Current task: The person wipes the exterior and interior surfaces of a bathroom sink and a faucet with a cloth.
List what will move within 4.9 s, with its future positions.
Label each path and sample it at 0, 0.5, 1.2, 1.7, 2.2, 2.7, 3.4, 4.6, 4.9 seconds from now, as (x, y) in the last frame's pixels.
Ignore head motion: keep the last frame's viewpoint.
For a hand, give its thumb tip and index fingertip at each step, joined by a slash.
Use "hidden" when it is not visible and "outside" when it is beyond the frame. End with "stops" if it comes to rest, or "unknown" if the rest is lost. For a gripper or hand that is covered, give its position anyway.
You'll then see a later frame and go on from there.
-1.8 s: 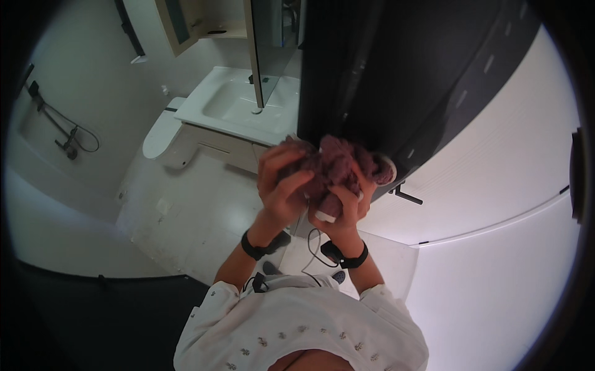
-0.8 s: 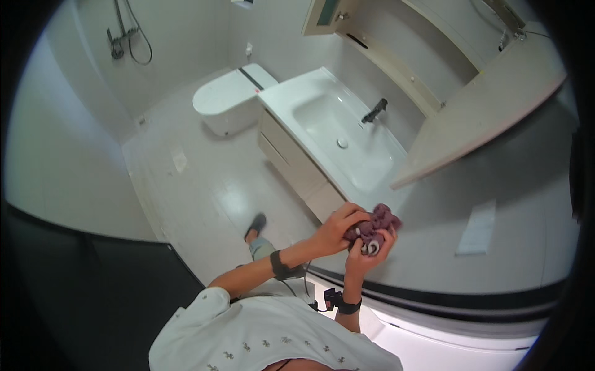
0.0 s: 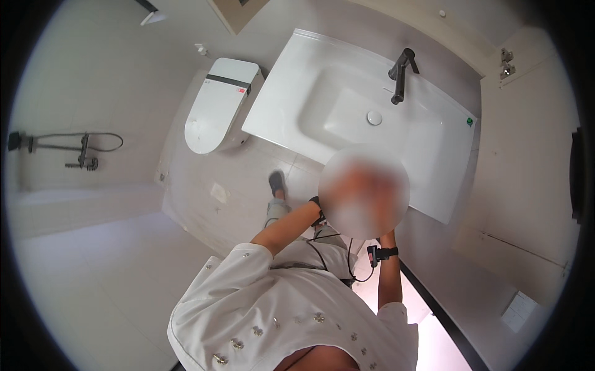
purple cleaning cloth: (370, 181) (273, 132) (302, 67) (295, 80) (327, 62) (358, 72) (275, 99) (425, 213) (443, 195)
left hand: (365, 192)/(376, 176) (266, 138)/(272, 127) (297, 80)/(299, 70) (284, 97)/(286, 80) (313, 68)/(321, 55) (345, 75)/(359, 64) (265, 113)/(269, 100) (418, 211)/(430, 210) (439, 192)/(452, 189)
right hand: (367, 190)/(378, 175) (269, 139)/(272, 123) (297, 73)/(296, 54) (292, 84)/(289, 69) (327, 67)/(330, 51) (356, 80)/(365, 65) (276, 105)/(270, 95) (422, 220)/(436, 208) (444, 201)/(454, 194)

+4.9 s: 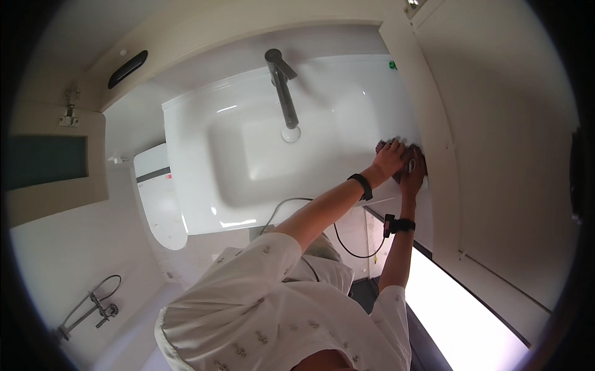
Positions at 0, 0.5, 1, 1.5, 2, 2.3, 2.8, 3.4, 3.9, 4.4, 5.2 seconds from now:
purple cleaning cloth: (403, 160) (395, 113) (385, 99) (362, 86) (328, 95) (330, 127) (300, 140) (306, 147) (301, 139) (304, 145) (296, 151)
dark metal faucet lever: (283, 65) (283, 65) (291, 70) (288, 70) (290, 70) (291, 68) (291, 64) (296, 65) (283, 61) stops
left hand: (398, 161)/(410, 150) (310, 93)/(313, 80) (308, 81)/(301, 64) (303, 79)/(298, 65) (306, 83)/(298, 64) (309, 79)/(299, 63) (308, 74)/(300, 62) (315, 74)/(307, 63) (281, 111)/(271, 97) (282, 129)/(289, 134) (295, 147)/(289, 147)
right hand: (408, 164)/(414, 151) (388, 113)/(404, 115) (370, 98)/(398, 93) (354, 94)/(372, 78) (329, 98)/(338, 84) (331, 128)/(330, 121) (301, 139)/(300, 134) (309, 152)/(312, 140) (312, 136)/(309, 131) (308, 138)/(305, 135) (305, 134)/(299, 134)

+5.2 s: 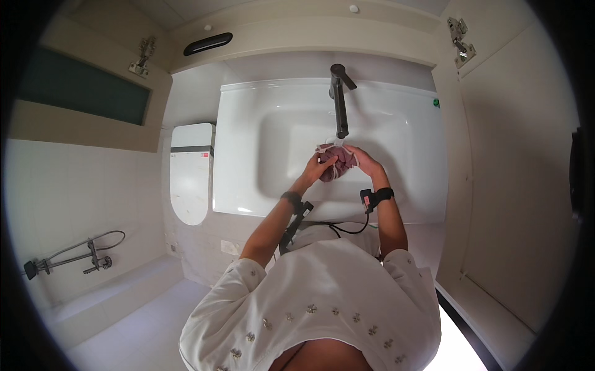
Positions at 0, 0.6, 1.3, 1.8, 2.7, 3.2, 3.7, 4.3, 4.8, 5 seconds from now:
purple cleaning cloth: (335, 161) (331, 154) (336, 151) (338, 154) (334, 155) (331, 157) (340, 155) stops
left hand: (335, 157)/(328, 157) (333, 147)/(334, 143) (329, 128)/(329, 126) (332, 133)/(336, 137) (319, 131)/(341, 140) (322, 137)/(338, 142) (334, 145)/(335, 141) (342, 145)/(333, 132) (351, 159)/(341, 140) (351, 156)/(340, 141)
right hand: (346, 148)/(340, 147) (340, 143)/(336, 141) (340, 134)/(335, 135) (347, 131)/(338, 132) (336, 144)/(333, 139) (337, 140)/(334, 137) (354, 134)/(337, 138) (347, 140)/(339, 138) (345, 140)/(339, 143) (345, 139)/(337, 142)

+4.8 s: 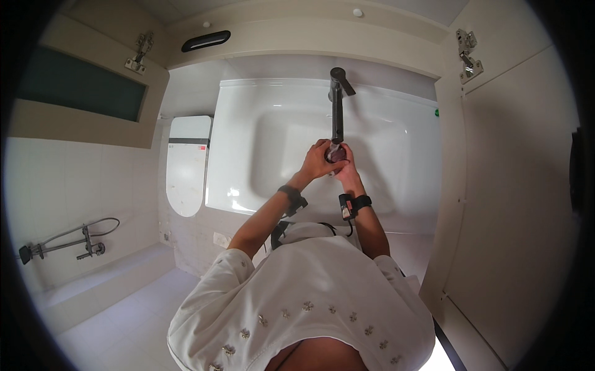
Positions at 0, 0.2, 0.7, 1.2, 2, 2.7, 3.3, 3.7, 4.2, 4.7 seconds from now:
left hand: (346, 165)/(338, 144) (347, 162)/(337, 144) (343, 153)/(336, 144) (341, 153)/(336, 146) (337, 145)/(333, 140) (315, 134)/(334, 140) (327, 141)/(333, 142) (321, 143)/(329, 144) (316, 140)/(337, 145) (333, 140)/(335, 135)
right hand: (343, 143)/(336, 146) (343, 143)/(334, 145) (341, 144)/(333, 147) (343, 146)/(335, 149) (346, 147)/(335, 148) (340, 138)/(336, 138) (336, 143)/(337, 139) (340, 147)/(337, 142) (343, 144)/(340, 142) (346, 139)/(342, 133)

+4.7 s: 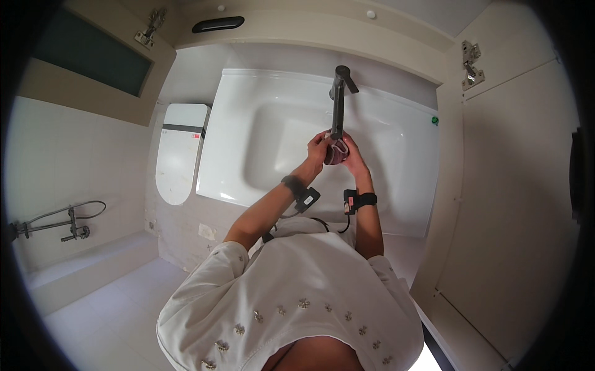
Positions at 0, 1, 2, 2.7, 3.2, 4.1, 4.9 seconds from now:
left hand: (330, 137)/(331, 132) (321, 138)/(337, 141) (337, 144)/(331, 139) (331, 138)/(327, 141) (330, 140)/(327, 139) (324, 138)/(329, 139) (315, 152)/(316, 150)
right hand: (343, 138)/(338, 131) (339, 141)/(337, 140) (341, 138)/(332, 141) (334, 138)/(327, 143) (341, 141)/(331, 145) (338, 142)/(338, 139) (365, 147)/(360, 147)

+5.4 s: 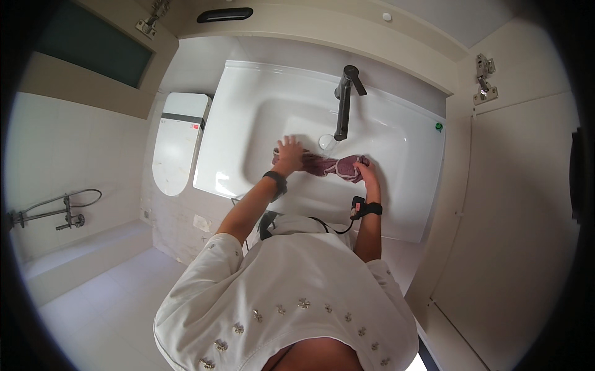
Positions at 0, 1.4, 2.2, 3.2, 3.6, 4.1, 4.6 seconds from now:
purple cleaning cloth: (324, 165) (337, 154) (322, 147) (323, 140) (323, 143) (322, 144) (326, 151)
left hand: (303, 164)/(300, 146) (329, 144)/(341, 144) (306, 118)/(312, 123) (309, 109)/(315, 112) (320, 125)/(320, 115) (330, 162)/(335, 145) (296, 151)/(319, 135)
right hand: (354, 162)/(355, 161) (340, 166)/(353, 136) (324, 165)/(328, 151) (326, 150)/(323, 151) (339, 138)/(328, 136) (334, 137)/(323, 135) (326, 152)/(321, 147)

